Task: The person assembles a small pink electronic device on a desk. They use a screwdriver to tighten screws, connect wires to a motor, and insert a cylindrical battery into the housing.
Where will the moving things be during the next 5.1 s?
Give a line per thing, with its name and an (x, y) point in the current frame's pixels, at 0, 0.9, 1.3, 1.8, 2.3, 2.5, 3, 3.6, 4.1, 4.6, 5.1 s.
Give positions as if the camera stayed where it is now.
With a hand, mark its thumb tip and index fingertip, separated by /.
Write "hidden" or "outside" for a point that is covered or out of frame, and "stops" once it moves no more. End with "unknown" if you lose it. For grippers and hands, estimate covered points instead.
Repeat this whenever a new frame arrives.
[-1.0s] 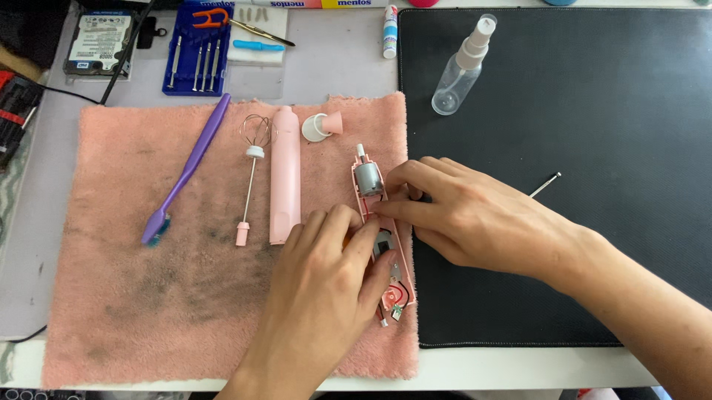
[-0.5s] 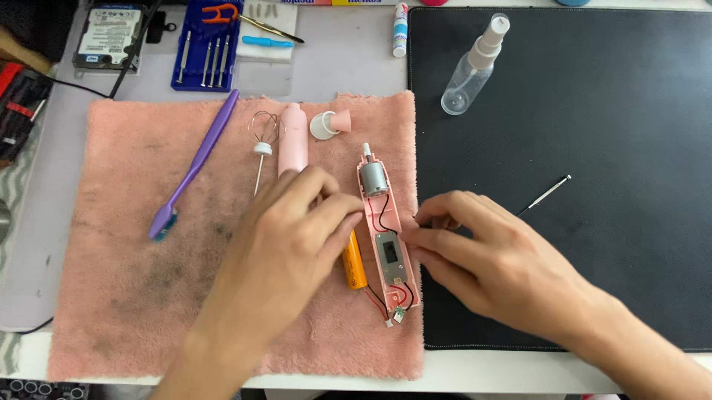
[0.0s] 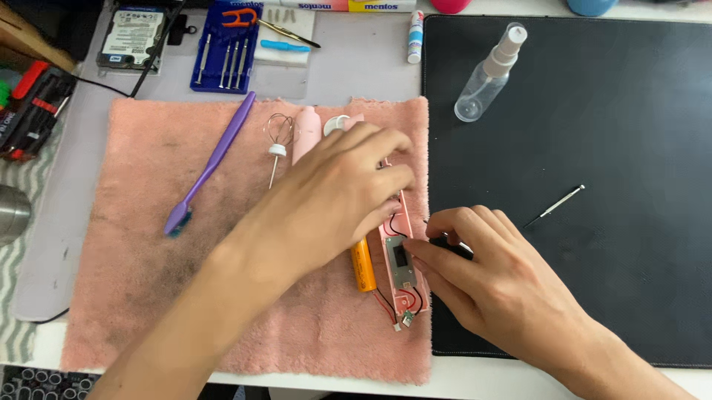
left hand: (391, 207)/(398, 195) (382, 204)/(401, 188) (373, 199)/(403, 185) (374, 198)/(397, 199) (384, 198)/(383, 206) (382, 199)/(387, 199) (378, 203)/(388, 204) (380, 204)/(402, 178) (383, 210)/(415, 165) (395, 217)/(408, 149) (392, 229)/(412, 140)
right hand: (419, 261)/(408, 244) (389, 228)/(407, 239) (386, 230)/(406, 238) (385, 234)/(394, 236) (386, 226)/(395, 239) (386, 226)/(391, 238) (391, 220)/(403, 224) (430, 230)/(424, 223) (405, 242)/(399, 246) (407, 244)/(399, 235) (428, 280)/(426, 273)

